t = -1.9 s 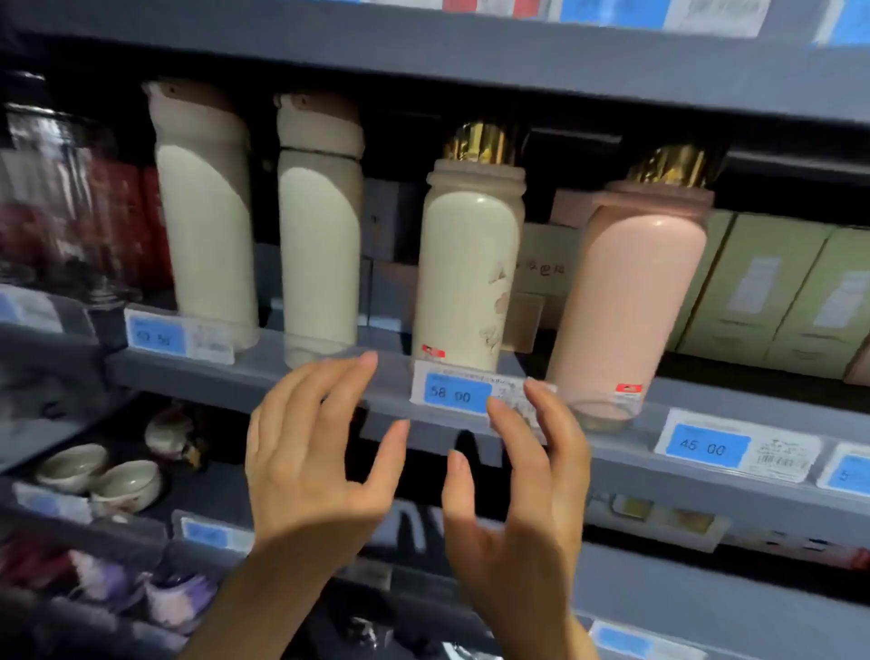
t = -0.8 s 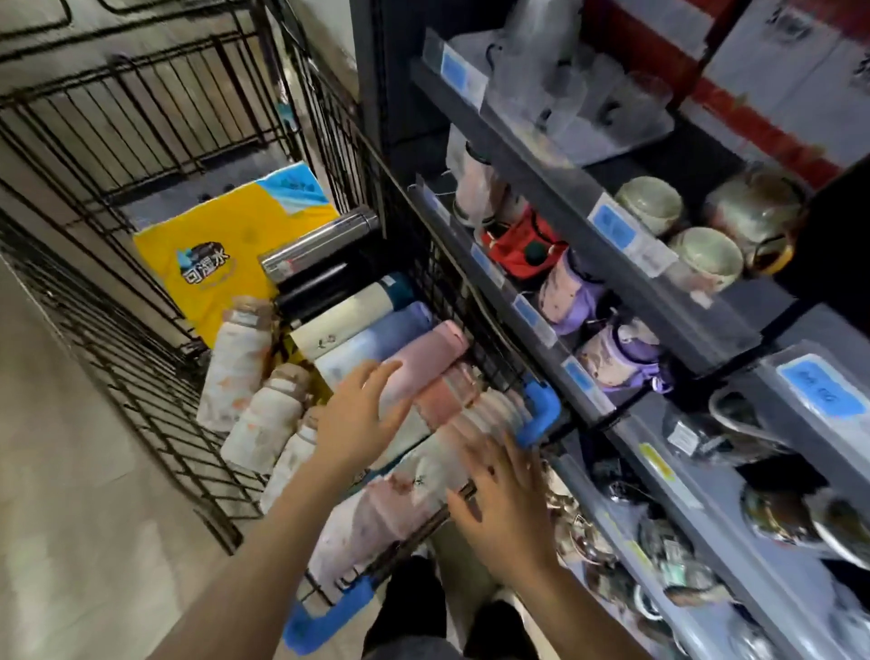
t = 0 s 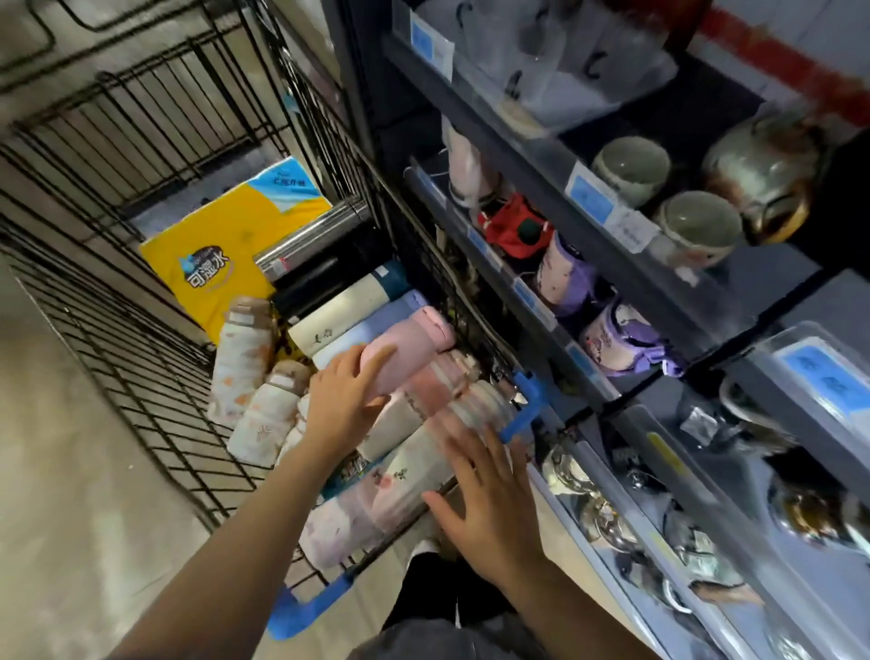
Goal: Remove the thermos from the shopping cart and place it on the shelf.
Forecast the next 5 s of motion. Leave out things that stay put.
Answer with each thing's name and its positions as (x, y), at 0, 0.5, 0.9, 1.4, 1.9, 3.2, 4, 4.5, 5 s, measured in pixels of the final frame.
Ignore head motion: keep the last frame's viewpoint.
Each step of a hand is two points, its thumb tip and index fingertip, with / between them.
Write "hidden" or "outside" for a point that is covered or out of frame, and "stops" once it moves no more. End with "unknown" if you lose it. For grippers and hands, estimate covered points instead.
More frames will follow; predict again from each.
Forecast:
pink-to-white gradient thermos: (387, 362) (332, 351) (285, 355) (273, 349) (277, 354) (278, 359) hidden hidden hidden
peach and cream ribbed thermos: (435, 452) (435, 452) (449, 432) (437, 430) (424, 423) (387, 410) hidden hidden hidden
left hand: (385, 408)/(389, 348) (331, 390)/(317, 339) (284, 394)/(272, 332) (266, 385)/(267, 328) (271, 391)/(271, 332) (271, 393)/(275, 335) unknown
right hand: (427, 492)/(443, 429) (425, 467)/(445, 428) (393, 422)/(455, 405) (396, 436)/(454, 400) (371, 442)/(430, 412) (335, 443)/(398, 395) unknown

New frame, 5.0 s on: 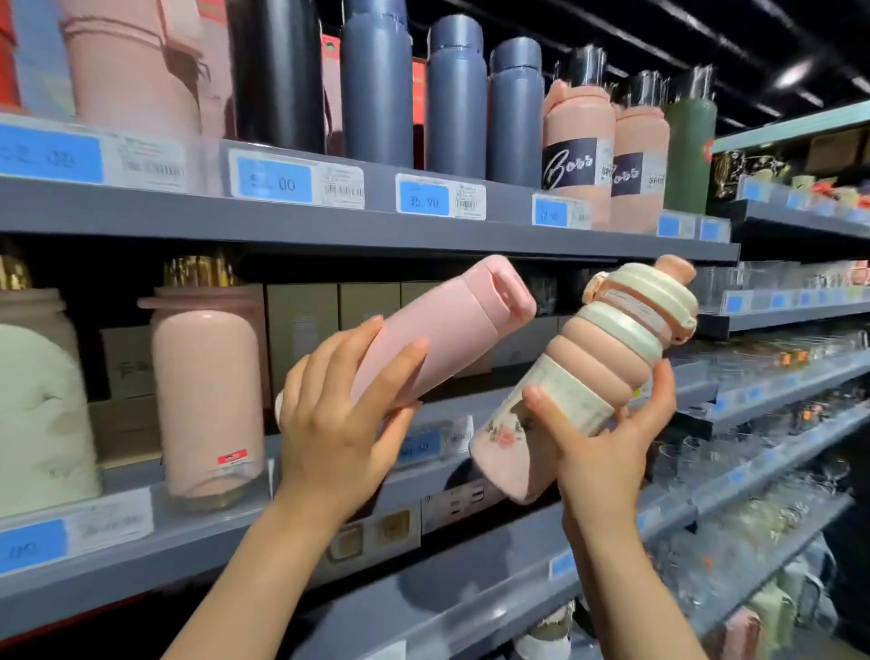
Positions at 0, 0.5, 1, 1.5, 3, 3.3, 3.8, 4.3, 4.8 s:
pink-to-white gradient thermos: (415, 347) (426, 329) (400, 331) (374, 334) (349, 347) (350, 350) (350, 350) hidden hidden
peach and cream ribbed thermos: (582, 381) (557, 338) (504, 339) (443, 340) (442, 343) (437, 347) (437, 347) hidden hidden
left hand: (406, 394)/(408, 332) (417, 365)/(431, 313) (412, 366)/(395, 306) (400, 369)/(376, 312) (388, 392)/(351, 331) (385, 427)/(359, 379) outside unknown
right hand: (528, 394)/(651, 346) (519, 329)/(607, 325) (463, 349)/(548, 304) (419, 378)/(475, 298) (429, 373)/(488, 317) (454, 404)/(472, 359) outside/(296, 640) unknown

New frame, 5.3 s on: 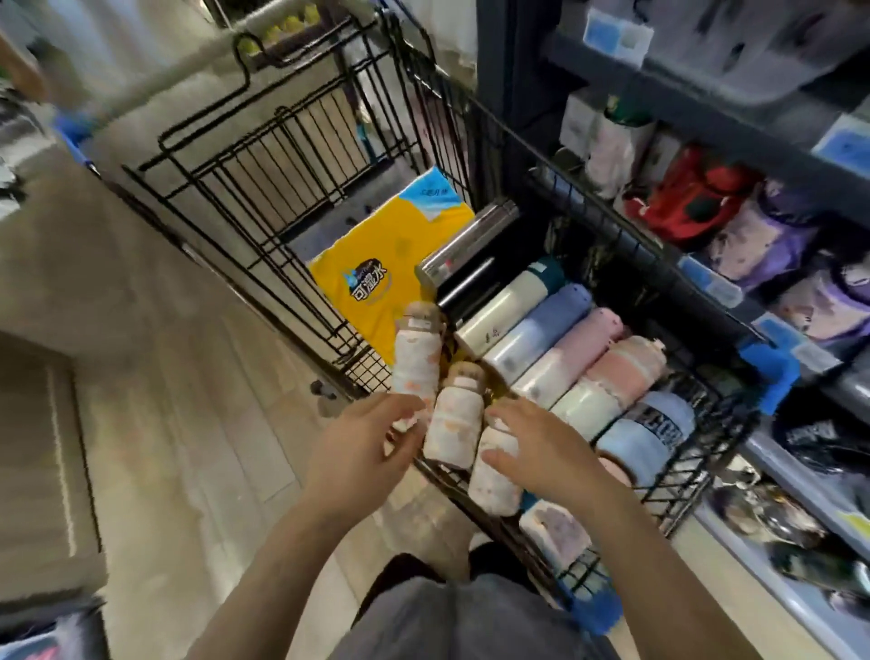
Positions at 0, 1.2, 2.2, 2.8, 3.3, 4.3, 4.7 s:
tall leaf-print thermos with brown lid: (416, 361) (416, 367) (397, 291) (352, 296) (357, 303) (428, 292) outside
short leaf-print thermos with brown lid: (457, 416) (457, 416) (455, 404) (439, 382) (425, 374) (556, 325) hidden
left hand: (425, 424)/(426, 409) (443, 360)/(408, 296) (400, 331)/(394, 240) (358, 339)/(343, 250) (358, 343)/(352, 256) (434, 356)/(408, 237) unknown
right hand: (480, 444)/(485, 412) (478, 440)/(492, 440) (425, 399)/(465, 364) (415, 391)/(443, 342) (409, 392)/(423, 335) (498, 350)/(577, 279) unknown

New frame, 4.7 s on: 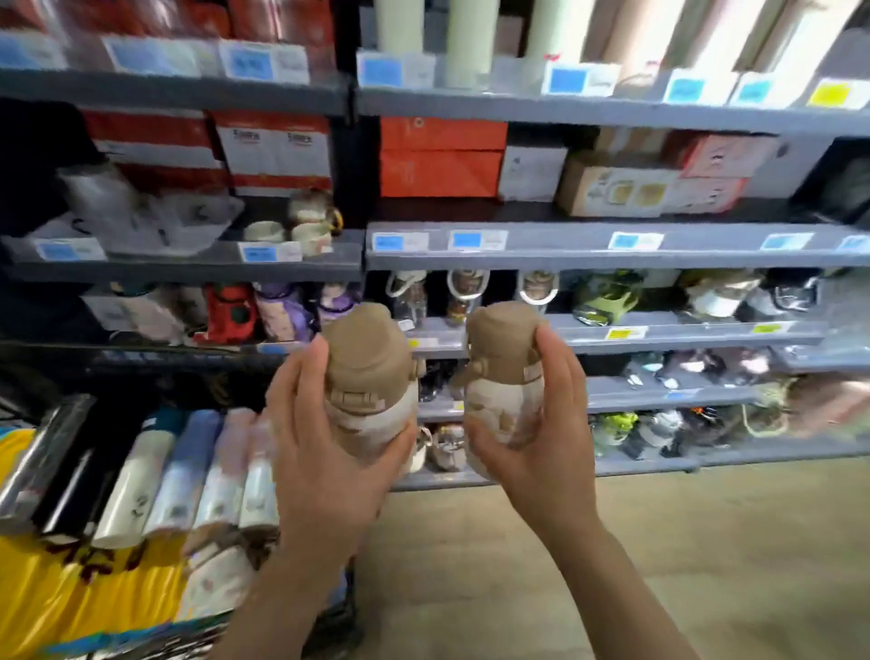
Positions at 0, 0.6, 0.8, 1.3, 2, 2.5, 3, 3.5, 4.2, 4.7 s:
tall leaf-print thermos with brown lid: (370, 385) outside outside outside outside outside outside outside outside outside
short leaf-print thermos with brown lid: (503, 381) outside outside outside outside outside outside outside outside outside
left hand: (422, 421)/(324, 333) (857, 266)/outside outside outside outside outside outside outside outside outside
right hand: (470, 418)/(539, 327) outside outside outside outside outside outside outside outside outside

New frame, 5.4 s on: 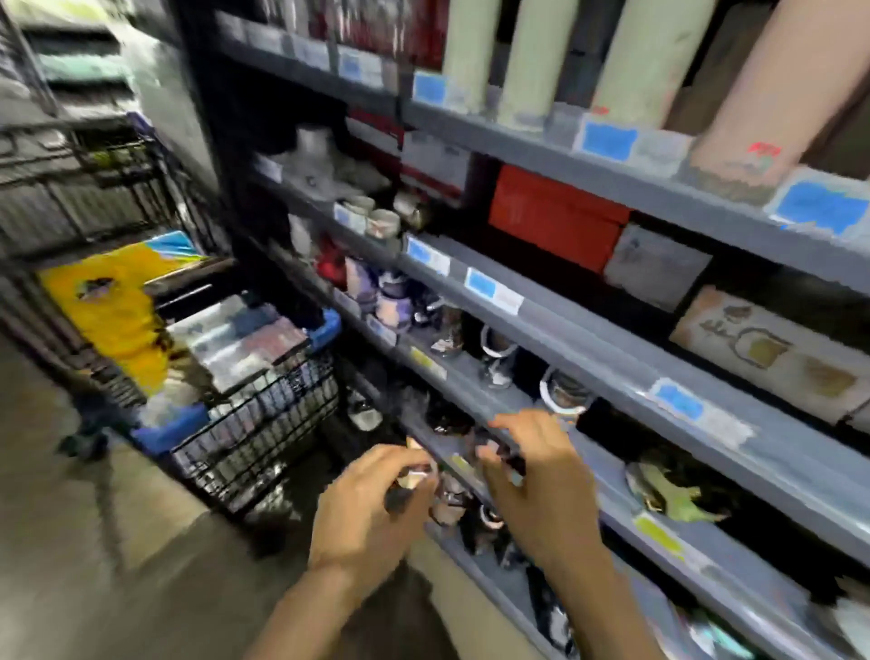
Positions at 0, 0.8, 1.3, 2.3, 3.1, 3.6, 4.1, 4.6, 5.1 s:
short leaf-print thermos with brown lid: (170, 401) (170, 401) (170, 401) (169, 386) (167, 343) (155, 301) (149, 291) (266, 342) (830, 530)
short pink floral thermos with handle: hidden (207, 421) (207, 421) (203, 417) (215, 419) (200, 341) (224, 343) (347, 437) outside
left hand: (436, 476)/(435, 456) (157, 372)/(160, 374) (175, 355)/(172, 325) (181, 384)/(190, 347) (159, 365)/(186, 316) (155, 334)/(158, 277) (171, 347)/(147, 260) (312, 423)/(268, 299) outside
right hand: (484, 446)/(485, 432) (199, 376)/(207, 362) (203, 380)/(219, 372) (222, 382)/(239, 374) (185, 411)/(241, 382) (169, 343)/(217, 303) (183, 341)/(258, 307) (309, 445)/(414, 407) unknown

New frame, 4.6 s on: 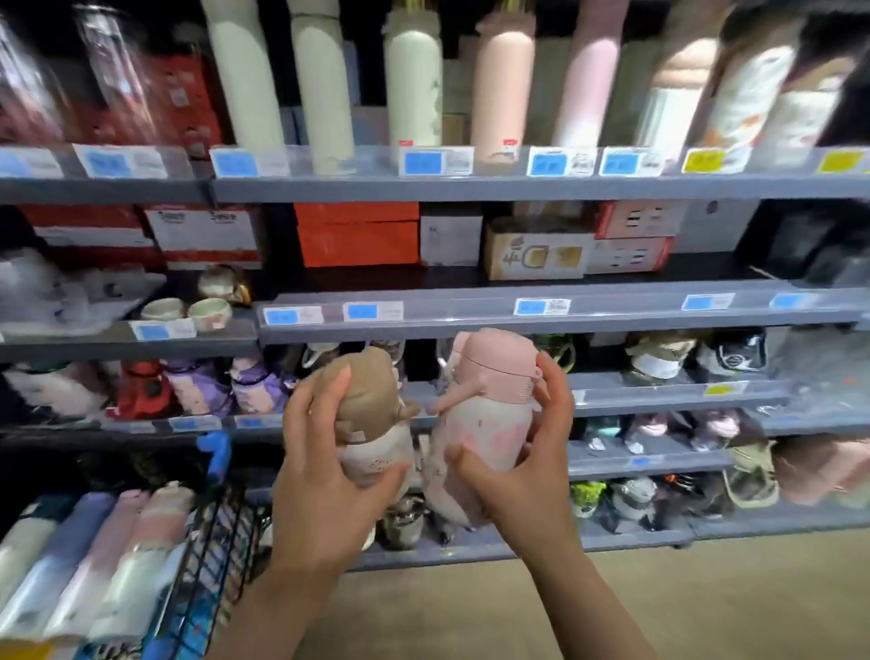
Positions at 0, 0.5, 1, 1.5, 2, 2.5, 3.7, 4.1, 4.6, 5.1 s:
short leaf-print thermos with brown lid: (367, 415) (694, 277) (807, 153) outside outside outside outside outside outside hidden
short pink floral thermos with handle: (483, 422) (820, 306) outside outside outside outside outside outside outside hidden
left hand: (408, 465)/(356, 376) (697, 345)/(685, 240) (803, 227)/(806, 130) outside outside outside outside outside (826, 180)/(833, 153) (610, 350)/(591, 347)
right hand: (457, 455)/(531, 355) (764, 339)/outside (863, 206)/outside outside outside outside outside outside (852, 177)/(849, 156) (610, 330)/(601, 322)

